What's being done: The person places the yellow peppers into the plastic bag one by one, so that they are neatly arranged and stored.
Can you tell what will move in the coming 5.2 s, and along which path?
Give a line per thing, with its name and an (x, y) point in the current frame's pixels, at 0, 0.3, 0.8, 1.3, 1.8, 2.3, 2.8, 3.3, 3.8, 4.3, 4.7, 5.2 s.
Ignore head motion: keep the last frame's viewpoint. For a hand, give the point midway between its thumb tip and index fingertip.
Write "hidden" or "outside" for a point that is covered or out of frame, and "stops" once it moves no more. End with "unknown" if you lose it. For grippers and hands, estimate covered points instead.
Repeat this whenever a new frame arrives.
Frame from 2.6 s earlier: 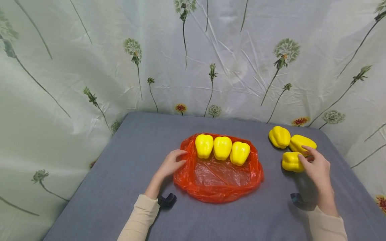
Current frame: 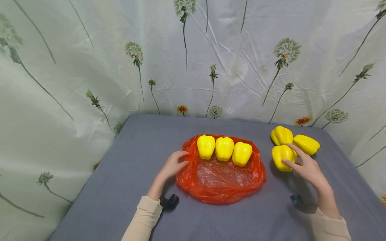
yellow bell pepper: (283, 158) (282, 156) (278, 153) (274, 153) (267, 153) (259, 153) (250, 154) (244, 156) (237, 160) (229, 164) (222, 167) (213, 170)
right hand: (285, 153) (283, 150) (281, 148) (277, 148) (270, 148) (262, 149) (252, 151) (246, 154) (239, 157) (230, 162) (223, 164) (214, 167)

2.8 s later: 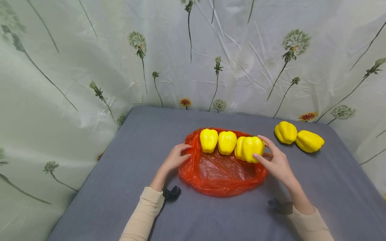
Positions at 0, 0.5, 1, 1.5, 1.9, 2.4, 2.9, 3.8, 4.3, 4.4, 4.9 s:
yellow bell pepper: (253, 149) (247, 152) (240, 155) (232, 159) (224, 161) (215, 164) (210, 163) (208, 164) stops
right hand: (255, 146) (249, 149) (242, 152) (233, 157) (225, 159) (216, 161) (211, 161) stops

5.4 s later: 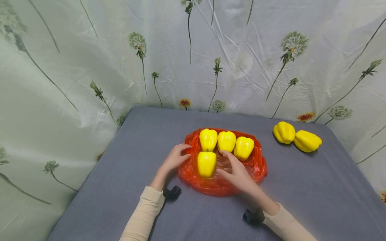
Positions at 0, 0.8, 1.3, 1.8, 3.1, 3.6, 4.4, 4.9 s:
right hand: (217, 161) (236, 152) (250, 145) (264, 139) (290, 130) (293, 130) (294, 130) (289, 129)

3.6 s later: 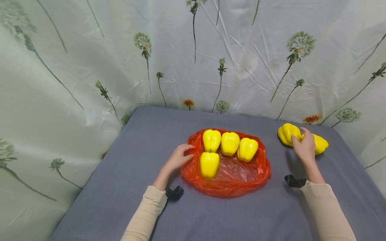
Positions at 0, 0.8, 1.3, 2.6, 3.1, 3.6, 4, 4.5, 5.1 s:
yellow bell pepper: (289, 135) (289, 135) (287, 135) (285, 137) (284, 136) (282, 136) (277, 137) (273, 139) (264, 143)
right hand: (299, 132) (299, 132) (294, 130) (289, 132) (289, 133) (287, 134) (281, 136) (277, 139) (269, 143)

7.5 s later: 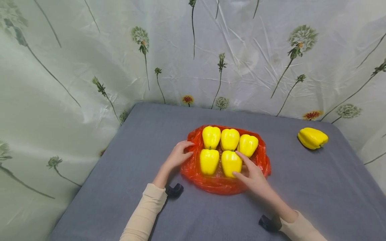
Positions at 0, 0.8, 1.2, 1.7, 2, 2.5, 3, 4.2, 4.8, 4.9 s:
right hand: (231, 163) (232, 166) (234, 166) (249, 164) (258, 160) (274, 155) (292, 151) (318, 150) (316, 146) (317, 145)

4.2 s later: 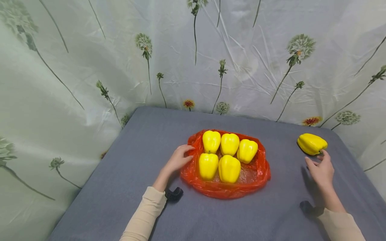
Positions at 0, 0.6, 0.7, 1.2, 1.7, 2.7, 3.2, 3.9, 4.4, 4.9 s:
yellow bell pepper: (312, 144) (312, 144) (312, 144) (309, 138) (307, 134) (306, 136) (301, 136) (293, 140) (288, 143) (280, 148)
right hand: (318, 155) (316, 151) (316, 150) (315, 141) (313, 135) (315, 134) (310, 134) (302, 137) (297, 141) (288, 146)

